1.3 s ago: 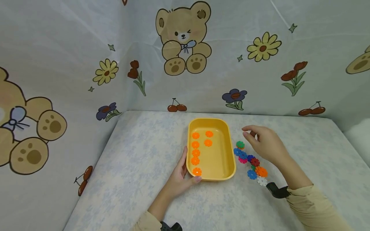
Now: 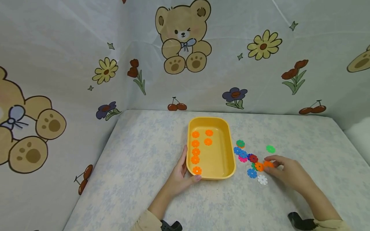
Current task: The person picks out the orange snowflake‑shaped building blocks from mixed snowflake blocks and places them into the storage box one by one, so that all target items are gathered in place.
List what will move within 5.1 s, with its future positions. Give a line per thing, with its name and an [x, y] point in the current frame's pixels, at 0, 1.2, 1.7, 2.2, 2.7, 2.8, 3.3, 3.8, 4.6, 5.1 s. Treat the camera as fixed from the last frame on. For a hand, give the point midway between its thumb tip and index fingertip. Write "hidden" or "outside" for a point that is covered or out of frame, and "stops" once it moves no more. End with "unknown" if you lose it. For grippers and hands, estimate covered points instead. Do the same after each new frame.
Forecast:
orange snowflake block: [268, 165] [209, 146] [207, 149] stops
right hand: [267, 166] [210, 148] [209, 153] [210, 152] [211, 141] [216, 136] [247, 138] [257, 163] [260, 166] [261, 167]

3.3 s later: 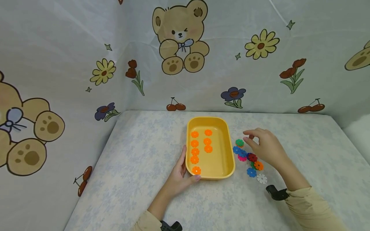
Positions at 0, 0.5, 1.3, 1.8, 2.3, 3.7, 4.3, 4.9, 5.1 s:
orange snowflake block: [259, 166] [258, 164] [258, 162] [260, 163] [250, 149] [208, 158] stops
right hand: [246, 138] [256, 163] [259, 165] [260, 166] [251, 150] [210, 160] [245, 143] stops

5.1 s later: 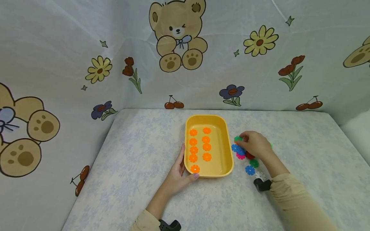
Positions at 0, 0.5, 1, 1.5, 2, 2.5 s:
orange snowflake block: [239, 144] [239, 144] [241, 142] [240, 135] [211, 160] [208, 167]
right hand: [242, 141] [241, 140] [243, 143] [242, 137] [214, 161] [211, 170]

